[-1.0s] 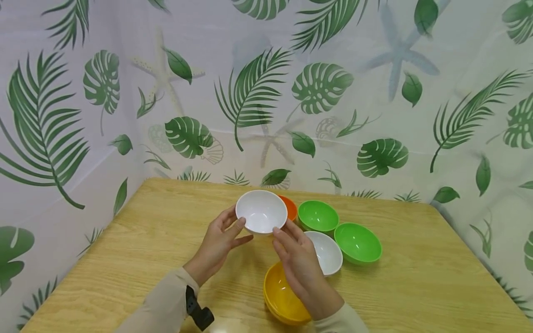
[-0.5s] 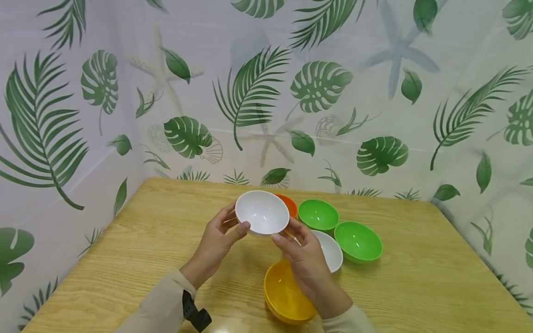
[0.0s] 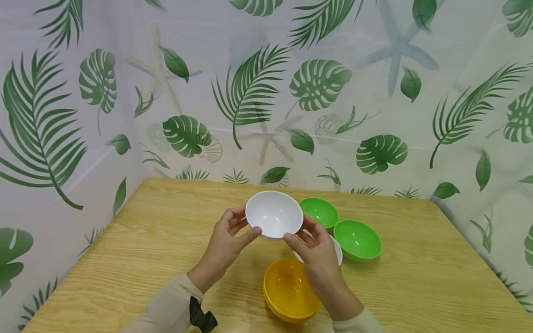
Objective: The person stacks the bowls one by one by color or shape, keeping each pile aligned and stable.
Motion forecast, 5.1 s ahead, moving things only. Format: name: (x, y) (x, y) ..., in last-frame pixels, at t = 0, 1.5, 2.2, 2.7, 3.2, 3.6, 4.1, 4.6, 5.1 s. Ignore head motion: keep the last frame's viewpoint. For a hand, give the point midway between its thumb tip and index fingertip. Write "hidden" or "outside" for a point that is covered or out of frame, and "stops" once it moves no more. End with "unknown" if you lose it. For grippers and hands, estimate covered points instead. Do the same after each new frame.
white plastic bowl: (274, 215) (300, 251) (298, 268) (296, 277) (295, 281) stops
left hand: (265, 212) (289, 236) (290, 252) (288, 262) (288, 268) stops
right hand: (298, 219) (322, 251) (319, 265) (317, 274) (316, 277) stops

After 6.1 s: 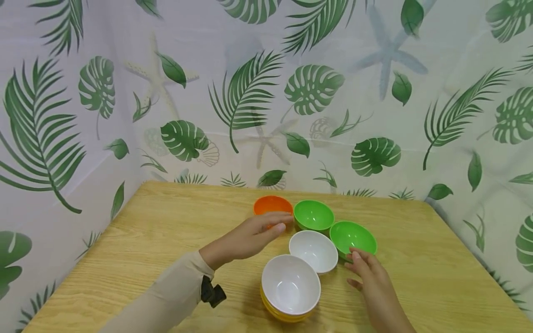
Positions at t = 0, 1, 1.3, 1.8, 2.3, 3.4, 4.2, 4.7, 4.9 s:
white plastic bowl: (313, 252) (313, 252) (313, 252) (314, 250) (317, 245) (318, 238) stops
left hand: (296, 218) (314, 215) (313, 217) (311, 219) (309, 218) (306, 217) stops
right hand: (352, 242) (330, 248) (331, 250) (332, 251) (335, 248) (341, 241) (338, 238) (339, 234) (334, 237)

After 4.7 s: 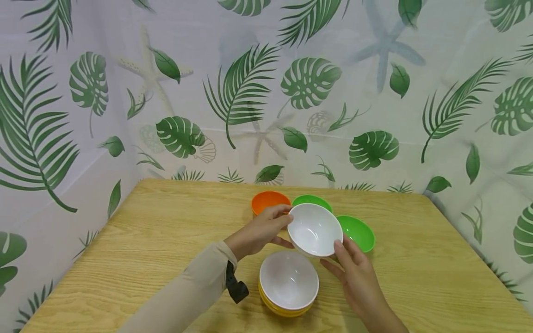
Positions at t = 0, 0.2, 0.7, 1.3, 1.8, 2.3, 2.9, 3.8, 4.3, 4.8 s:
white plastic bowl: (315, 230) (314, 231) (312, 231) (310, 232) (306, 237) (300, 244) (293, 257) (290, 271) (290, 276) (290, 277)
left hand: (302, 209) (303, 209) (301, 210) (301, 213) (295, 224) (293, 232) (288, 244) (284, 257) (284, 262) (284, 263)
right hand: (337, 229) (332, 232) (330, 233) (330, 236) (326, 238) (320, 245) (314, 254) (309, 266) (308, 269) (309, 271)

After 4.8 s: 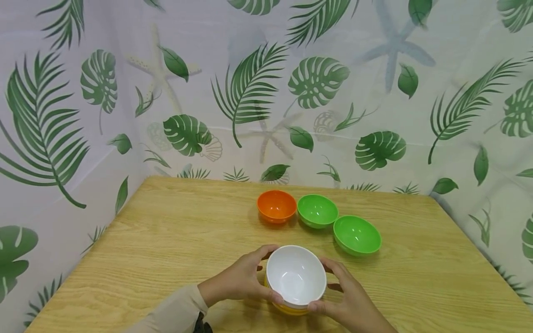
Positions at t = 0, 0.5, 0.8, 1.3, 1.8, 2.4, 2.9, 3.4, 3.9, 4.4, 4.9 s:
left hand: (290, 262) (290, 261) (289, 261) (289, 260) (290, 252) (280, 201) (274, 189) (269, 187) (268, 195) (269, 200) (269, 203)
right hand: (315, 270) (317, 268) (317, 268) (318, 267) (331, 245) (342, 229) (340, 221) (337, 216) (336, 219) (334, 221) (335, 223)

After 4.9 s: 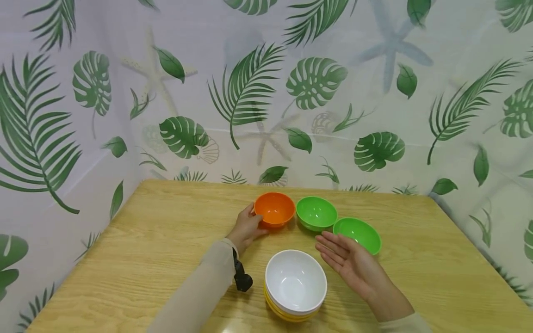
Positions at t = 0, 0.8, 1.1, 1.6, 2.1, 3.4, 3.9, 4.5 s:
orange plastic bowl: (274, 210) (273, 209) (279, 205) (295, 202) (305, 203) (307, 221) (307, 227) (300, 252)
left hand: (267, 205) (266, 204) (273, 199) (287, 197) (294, 195) (296, 211) (295, 217) (291, 240)
right hand: (334, 226) (333, 226) (333, 222) (334, 211) (330, 209) (330, 227) (333, 229) (324, 253)

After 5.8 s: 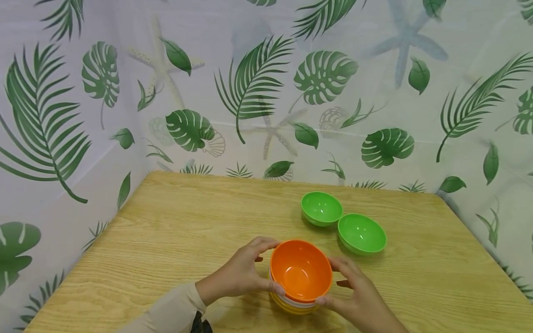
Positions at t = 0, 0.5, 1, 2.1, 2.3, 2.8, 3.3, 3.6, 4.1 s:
left hand: (291, 257) (292, 259) (292, 260) (290, 250) (292, 238) (322, 204) (343, 183) (347, 188) (351, 198)
right hand: (320, 267) (321, 267) (322, 266) (325, 261) (328, 255) (345, 243) (377, 231) (387, 227) (390, 226)

